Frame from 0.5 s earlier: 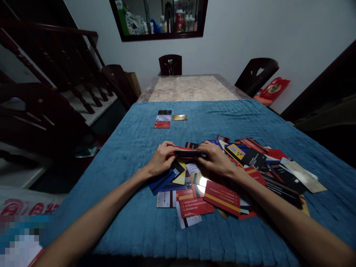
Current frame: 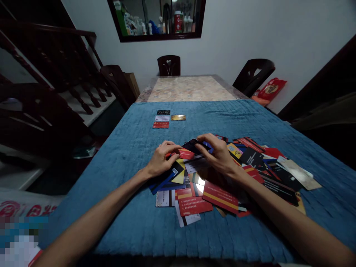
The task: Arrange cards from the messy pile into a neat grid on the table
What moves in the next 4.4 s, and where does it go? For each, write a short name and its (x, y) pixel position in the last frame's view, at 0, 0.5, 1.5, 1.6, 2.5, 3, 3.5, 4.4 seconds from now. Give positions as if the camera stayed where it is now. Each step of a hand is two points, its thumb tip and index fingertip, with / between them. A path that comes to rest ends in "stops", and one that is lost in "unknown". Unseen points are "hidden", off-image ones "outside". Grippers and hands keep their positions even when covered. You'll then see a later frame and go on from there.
blue card with white text: (195, 145) (183, 152) (183, 150) (183, 150) (178, 145) (165, 139) (158, 134) (158, 133)
red card with gold lettering: (185, 154) (178, 154) (161, 153) stops
left hand: (177, 154)/(183, 149) (178, 153)/(181, 151) (170, 149)/(175, 146) (170, 149)/(175, 146) (168, 149)/(171, 137) (158, 144)/(160, 132) (153, 139)/(156, 129) (153, 137)/(155, 134)
right hand: (197, 144)/(193, 144) (186, 153)/(182, 152) (190, 154)/(187, 145) (190, 154)/(186, 144) (187, 150)/(183, 139) (173, 145)/(170, 133) (164, 139)/(164, 131) (164, 137)/(165, 133)

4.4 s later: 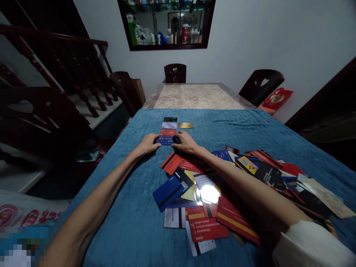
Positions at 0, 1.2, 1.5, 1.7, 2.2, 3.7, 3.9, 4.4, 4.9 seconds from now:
red card with gold lettering: (172, 163) (172, 163) (172, 163) (172, 163) (171, 169) (177, 162) (177, 162) (179, 157) (175, 159)
left hand: (160, 145)/(162, 141) (159, 144)/(159, 141) (162, 148)/(162, 142) (170, 158)/(168, 153) (175, 169)/(170, 162) (168, 155)/(167, 163) (169, 156)/(168, 164) (172, 159)/(177, 158) (172, 157)/(174, 153)
right hand: (171, 145)/(172, 140) (174, 143)/(173, 137) (176, 147)/(171, 144) (176, 156)/(169, 151) (179, 167)/(172, 159) (184, 159)/(181, 161) (183, 158)/(182, 160) (184, 146)/(181, 147) (176, 156)/(173, 151)

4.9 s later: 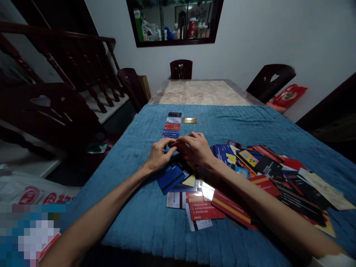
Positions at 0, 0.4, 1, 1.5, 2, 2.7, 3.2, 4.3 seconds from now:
red card with gold lettering: (177, 145) (175, 148) (176, 147) (176, 145) (177, 140) (185, 137) (186, 121) (188, 113)
left hand: (175, 147)/(177, 144) (166, 148)/(165, 150) (167, 148)/(170, 148) (169, 147)/(170, 146) (170, 142)/(172, 135) (178, 143)/(182, 132) (180, 128)/(183, 119) (183, 117)/(183, 116)
right hand: (179, 146)/(176, 143) (183, 148)/(178, 146) (184, 148)/(179, 142) (184, 149)/(179, 138) (184, 149)/(183, 135) (191, 145)/(188, 133) (196, 127)/(191, 121) (195, 116)/(193, 116)

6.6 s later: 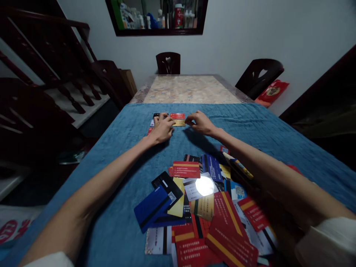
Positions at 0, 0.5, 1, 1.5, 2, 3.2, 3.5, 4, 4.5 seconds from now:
red card with gold lettering: (186, 170) (186, 170) (181, 170) (183, 169) (189, 164) (189, 155) (189, 158) (187, 159) (183, 160)
left hand: (173, 129)/(177, 127) (178, 157)/(182, 152) (182, 178)/(184, 165) (183, 178)/(185, 168) (178, 162)/(182, 165) (175, 162)/(182, 158) (176, 158)/(182, 150) (177, 160)/(181, 159) (171, 158)/(175, 157)

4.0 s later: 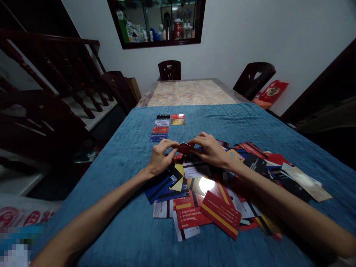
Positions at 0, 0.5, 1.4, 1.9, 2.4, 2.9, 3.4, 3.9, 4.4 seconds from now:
red card with gold lettering: (185, 149) (183, 151) (184, 147) (183, 146) (184, 140) (184, 136) (179, 119) (178, 115) (178, 116)
left hand: (177, 148)/(180, 147) (172, 149)/(175, 148) (174, 146)/(177, 145) (174, 145)/(178, 142) (177, 146)/(180, 136) (177, 144)/(181, 131) (175, 127)/(177, 120) (173, 118)/(174, 116) (173, 118)/(173, 119)
right hand: (191, 150)/(187, 148) (194, 149)/(188, 148) (191, 150)/(184, 140) (192, 146)/(186, 139) (191, 143)/(187, 135) (191, 142)/(187, 131) (188, 124)/(185, 122) (184, 116)/(182, 116) (184, 117)/(181, 117)

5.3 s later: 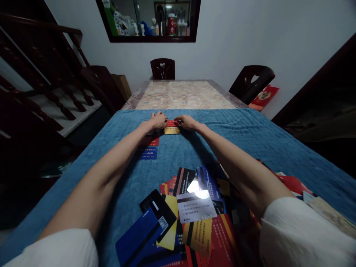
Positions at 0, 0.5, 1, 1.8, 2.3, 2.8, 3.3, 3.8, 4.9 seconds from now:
silver-white card with black stripe: (196, 207) (196, 207) (196, 207) (198, 206) (199, 201) (199, 180) (197, 179) (204, 169) (201, 182)
left hand: (165, 125)/(167, 125) (178, 142)/(184, 136) (200, 182)/(203, 170) (194, 220)/(189, 193) (196, 210)/(189, 204) (182, 183)/(190, 189) (180, 181)/(191, 184) (188, 176)/(194, 176) (196, 181)/(202, 180)
right hand: (181, 124)/(174, 122) (187, 132)/(178, 130) (205, 163)/(195, 159) (208, 224)/(198, 195) (210, 210)/(202, 199) (212, 182)/(205, 184) (212, 184)/(201, 177) (215, 174)/(214, 175) (205, 180)/(201, 175)

